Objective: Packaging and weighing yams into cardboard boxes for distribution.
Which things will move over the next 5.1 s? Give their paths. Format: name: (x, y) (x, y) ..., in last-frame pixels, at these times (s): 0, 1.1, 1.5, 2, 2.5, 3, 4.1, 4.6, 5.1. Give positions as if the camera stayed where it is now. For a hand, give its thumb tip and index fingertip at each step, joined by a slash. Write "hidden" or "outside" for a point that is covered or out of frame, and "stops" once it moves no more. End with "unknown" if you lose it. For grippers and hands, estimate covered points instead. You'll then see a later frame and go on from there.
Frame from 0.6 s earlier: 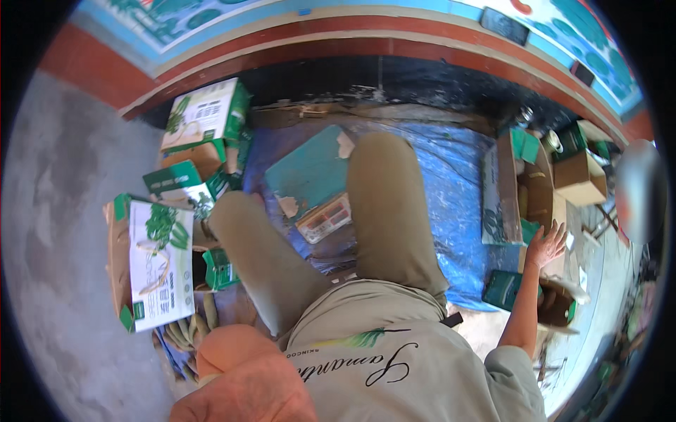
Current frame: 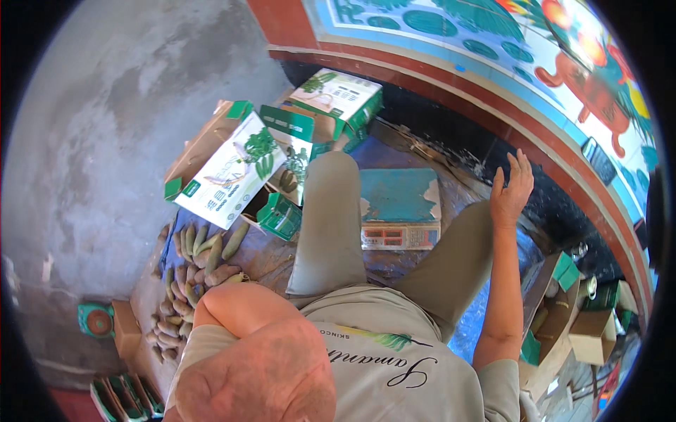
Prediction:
large open white and green cardboard box: (225, 165) (223, 167) (204, 129) (362, 93) (400, 175) (406, 173) stops
left hand: outside (222, 185)/(216, 179) (208, 165)/(201, 163) (340, 143)/(335, 143) (385, 201)/(386, 200) (393, 204)/(391, 204) (278, 325)/(274, 322) (300, 334)/(293, 329) (307, 330)/(297, 326)
right hand: (504, 170)/(514, 155) (497, 196)/(501, 183) (493, 181)/(495, 170) (498, 144)/(498, 136) (468, 179)/(474, 169) (442, 194)/(445, 182) (478, 182)/(479, 178) (504, 175)/(503, 172) (515, 181)/(513, 180)

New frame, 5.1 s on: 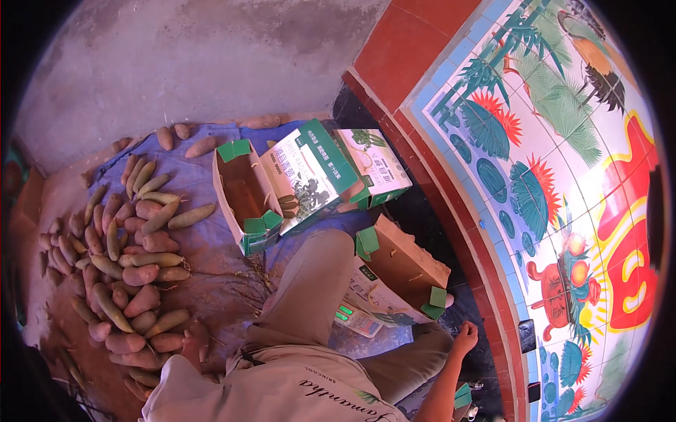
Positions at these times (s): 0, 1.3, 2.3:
plump reddish-brown yam: (198, 338) (254, 267) (435, 259)
left hand: (211, 343)/(200, 332) (247, 281)/(232, 257) (404, 265)/(406, 233)
right hand: (469, 324)/(467, 323) (407, 312)/(412, 302) (402, 316)/(404, 316)

